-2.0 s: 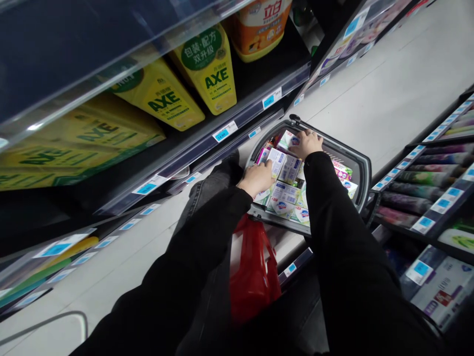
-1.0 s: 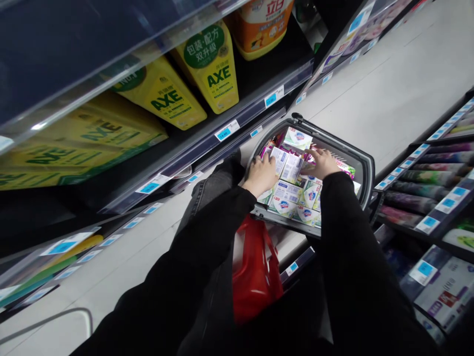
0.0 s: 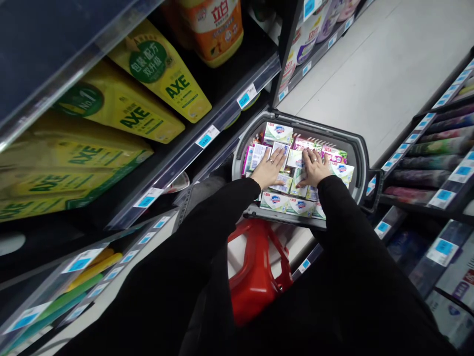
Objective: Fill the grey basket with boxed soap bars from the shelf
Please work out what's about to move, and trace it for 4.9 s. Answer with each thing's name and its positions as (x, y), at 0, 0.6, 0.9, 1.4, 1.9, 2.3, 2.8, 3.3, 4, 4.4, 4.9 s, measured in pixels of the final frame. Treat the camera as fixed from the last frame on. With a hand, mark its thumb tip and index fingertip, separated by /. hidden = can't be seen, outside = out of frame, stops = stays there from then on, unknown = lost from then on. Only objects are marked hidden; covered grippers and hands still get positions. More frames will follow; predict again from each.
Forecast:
white and green soap box: (297, 159) (299, 158) (298, 159) (301, 159) (301, 159) (301, 159) (297, 156) (298, 155) (298, 155) (299, 155) (300, 150)
left hand: (285, 182)/(286, 156) (283, 190)/(295, 161) (284, 188)/(291, 159) (282, 190)/(291, 163) (281, 188)/(289, 170) stops
right hand: (293, 183)/(303, 150) (297, 194)/(303, 157) (297, 195)/(302, 159) (300, 194)/(296, 178) (300, 193)/(300, 170) (301, 194)/(302, 167) (299, 163)/(305, 145) (295, 168)/(303, 146) (296, 160)/(303, 146) (296, 191)/(297, 162) (298, 157)/(308, 139)

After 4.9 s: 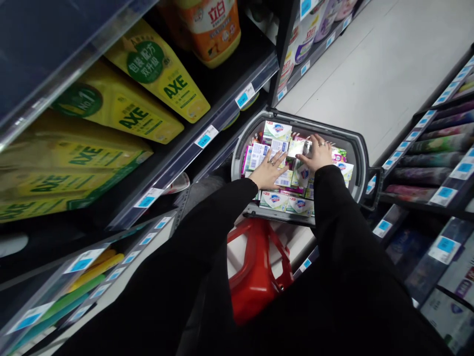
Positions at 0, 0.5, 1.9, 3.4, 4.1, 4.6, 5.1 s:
white and green soap box: (258, 156) (258, 156) (254, 143) (213, 159) stops
white and green soap box: hidden hidden (250, 188) (245, 160) stops
white and green soap box: (283, 178) (283, 178) (283, 178) (283, 178) (276, 177) (263, 183) (259, 187)
white and green soap box: (298, 149) (296, 154) (299, 160) stops
white and green soap box: (301, 174) (301, 174) (301, 174) (301, 174) (297, 182) stops
left hand: (280, 188)/(288, 167) (283, 179)/(286, 155) (260, 153)/(252, 136) (195, 135)/(213, 137) stops
right hand: (297, 156)/(307, 138) (297, 155)/(301, 141) (256, 197)/(251, 168) (279, 206)/(283, 195) (279, 183)/(285, 173) (272, 184)/(275, 176) (274, 157)/(288, 150)

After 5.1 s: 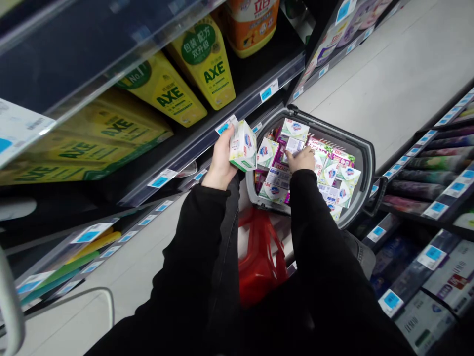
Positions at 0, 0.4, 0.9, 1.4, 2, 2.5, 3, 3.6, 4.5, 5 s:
white and green soap box: (293, 148) (284, 154) (283, 153) (280, 152) (280, 152) stops
white and green soap box: (316, 159) (316, 159) (316, 159) (316, 159) (316, 159) (311, 156) (302, 158) stops
left hand: (230, 118)/(245, 124) (227, 117)/(242, 124) (234, 120)/(245, 126) stops
right hand: (288, 153)/(302, 149) (273, 162)/(291, 148) (278, 161)/(289, 143) (263, 164)/(272, 140) (261, 165)/(269, 138) (316, 157)/(323, 155) (313, 158)/(320, 156) (297, 184)/(316, 183) (305, 189)/(316, 172) (297, 182)/(319, 171)

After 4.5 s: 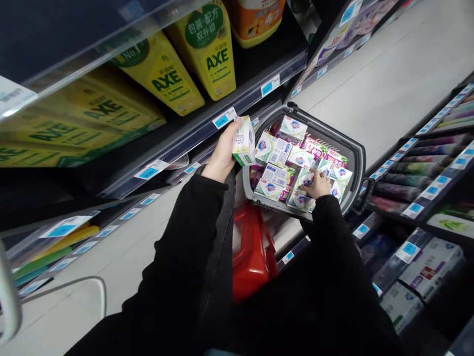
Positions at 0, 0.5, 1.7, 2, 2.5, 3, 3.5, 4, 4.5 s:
left hand: (237, 112)/(247, 125) (239, 114)/(247, 126) (240, 115)/(247, 126) (241, 117)/(248, 127) (241, 120)/(250, 128) (245, 120)/(253, 129) (245, 116)/(252, 128) stops
right hand: (300, 187)/(311, 171) (293, 180)/(314, 170) (300, 162)/(311, 161) (294, 171)/(305, 170) (291, 173)/(302, 174) (287, 180)/(300, 176) (310, 158)/(312, 155) (304, 156)/(308, 153) (254, 155)/(271, 134)

